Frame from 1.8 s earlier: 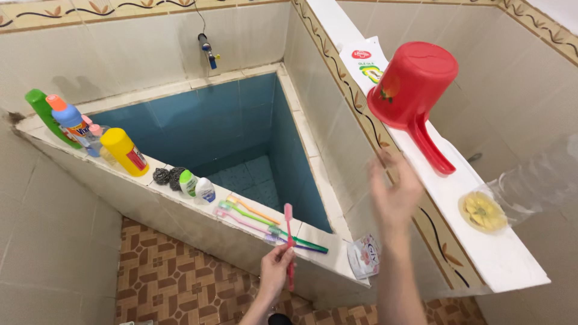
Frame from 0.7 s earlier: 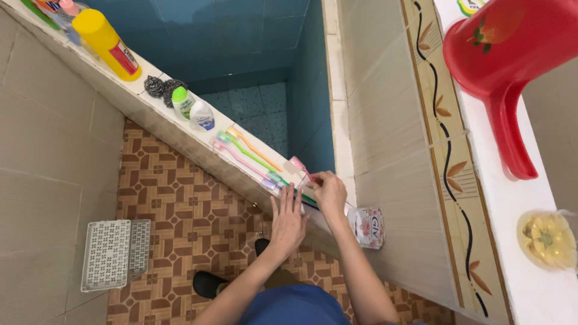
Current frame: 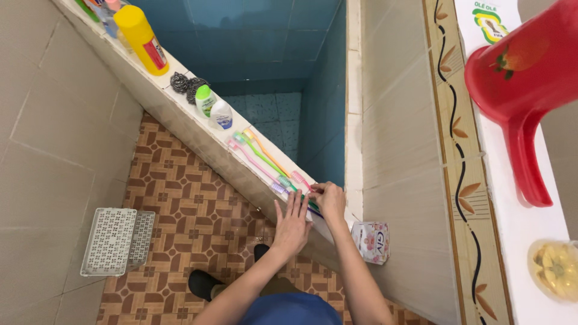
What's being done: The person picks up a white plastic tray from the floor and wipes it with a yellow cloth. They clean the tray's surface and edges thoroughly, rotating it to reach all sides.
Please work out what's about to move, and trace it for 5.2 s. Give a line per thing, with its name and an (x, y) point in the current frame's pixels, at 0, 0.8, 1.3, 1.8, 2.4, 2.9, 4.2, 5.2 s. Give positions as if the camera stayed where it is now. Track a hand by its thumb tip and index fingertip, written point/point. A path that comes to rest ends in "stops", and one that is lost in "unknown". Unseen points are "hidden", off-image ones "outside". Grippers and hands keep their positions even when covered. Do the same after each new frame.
pink-red toothbrush: (312, 190) (323, 203) (323, 203) (323, 203) hidden hidden hidden hidden
white perforated plastic tray: (109, 241) (109, 241) (109, 241) (109, 241) (109, 241) (109, 241) (159, 247) (129, 246)
left hand: (311, 222)/(304, 196) (253, 218)/(229, 199) (144, 254)/(111, 248) (72, 305)/(31, 309) (67, 308)/(34, 316) (114, 282)/(93, 289) (167, 275)/(171, 276) (117, 297)/(129, 297)
right hand: (309, 193)/(313, 186) (247, 200)/(252, 175) (155, 238)/(155, 205) (88, 285)/(84, 249) (74, 282)/(67, 250) (118, 246)/(112, 226) (163, 218)/(161, 216) (157, 206)/(159, 207)

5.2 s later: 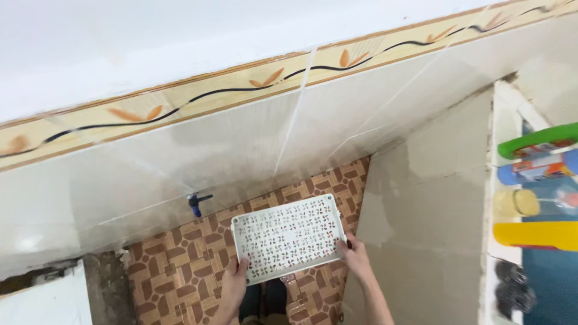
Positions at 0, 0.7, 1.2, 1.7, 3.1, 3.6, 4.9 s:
white perforated plastic tray: (289, 237) (271, 245) (178, 295) outside outside outside outside
left hand: (244, 259)/(243, 263) (200, 284)/(213, 274) outside outside outside outside outside
right hand: (338, 242)/(336, 241) (340, 247)/(333, 232) (247, 260)/(241, 246) outside/(76, 323) outside outside outside

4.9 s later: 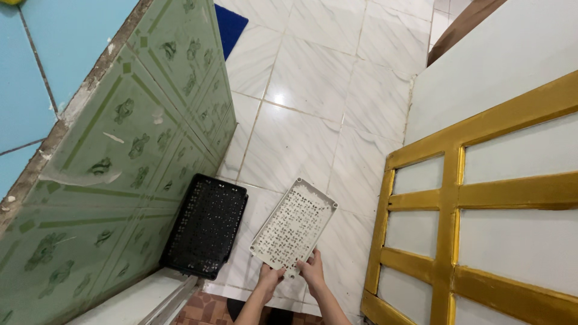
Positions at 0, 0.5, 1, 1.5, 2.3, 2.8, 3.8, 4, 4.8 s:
white perforated plastic tray: (294, 227) (296, 226) (283, 259) stops
yellow cloth with black trim: (9, 2) (9, 2) (9, 2) (9, 2) (9, 2) (9, 2) outside (71, 17) outside
left hand: (286, 266)/(283, 254) (286, 259)/(284, 253) (275, 266)/(246, 245) (290, 324)/(242, 286) (179, 200)/(98, 141) (43, 22)/outside (48, 28)/(35, 18) (77, 22)/(58, 17) outside
right hand: (298, 260)/(309, 244) (297, 255)/(309, 243) (302, 262)/(324, 236) (310, 308)/(340, 262) outside/(320, 299) (323, 319)/(326, 301) (304, 312)/(307, 296) outside/(311, 309) outside

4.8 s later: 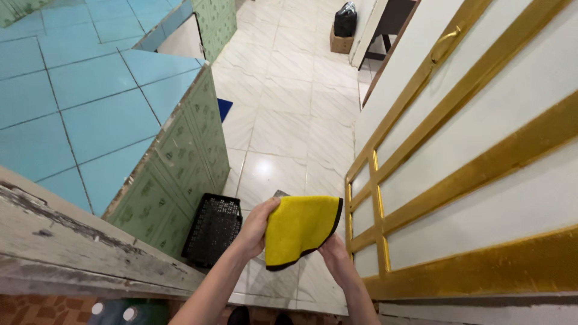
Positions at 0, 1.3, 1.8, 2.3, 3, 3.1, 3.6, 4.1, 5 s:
yellow cloth with black trim: (301, 228) (327, 257) (325, 269) outside outside outside outside outside outside
left hand: (275, 201)/(287, 207) (307, 246)/(312, 246) (311, 250)/(316, 255) (339, 298)/(343, 302) outside outside outside outside outside
right hand: (334, 233)/(319, 223) (351, 254)/(343, 244) (347, 278)/(346, 268) outside outside outside outside outside outside

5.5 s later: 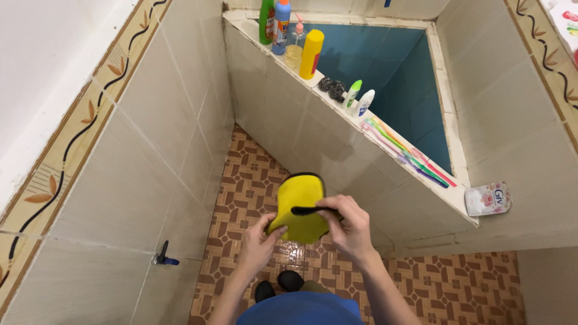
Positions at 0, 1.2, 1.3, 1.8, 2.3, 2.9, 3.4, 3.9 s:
yellow cloth with black trim: (301, 209) (297, 221) (295, 219) (294, 228) (301, 230) (323, 234) (343, 231) (395, 237)
left hand: (282, 229)/(282, 218) (267, 209)/(290, 206) (262, 206)/(284, 200) (258, 210)/(286, 198) (255, 210)/(277, 204) (312, 225)/(315, 220) (333, 225)/(334, 218) (387, 225)/(384, 222)
right hand: (322, 209)/(319, 201) (329, 236)/(321, 230) (326, 249)/(319, 241) (327, 218)/(333, 188) (324, 221)/(321, 216) (380, 216)/(359, 215) outside outside

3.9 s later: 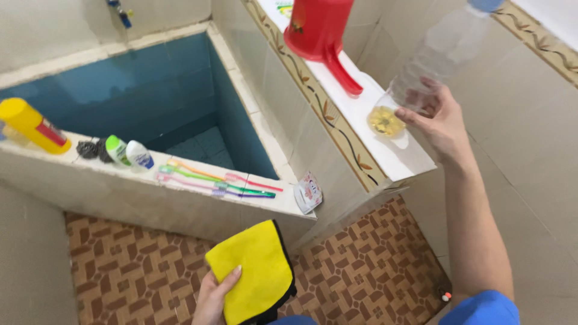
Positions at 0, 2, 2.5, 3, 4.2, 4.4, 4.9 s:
yellow cloth with black trim: (253, 272) hidden (200, 183) (180, 183) (216, 262) (223, 274) outside
large clear plastic bottle: (433, 66) outside outside outside hidden hidden hidden
right hand: (400, 113)/(422, 79) outside outside (169, 108)/(171, 95) (217, 244)/(203, 243) (225, 250)/(210, 259) outside

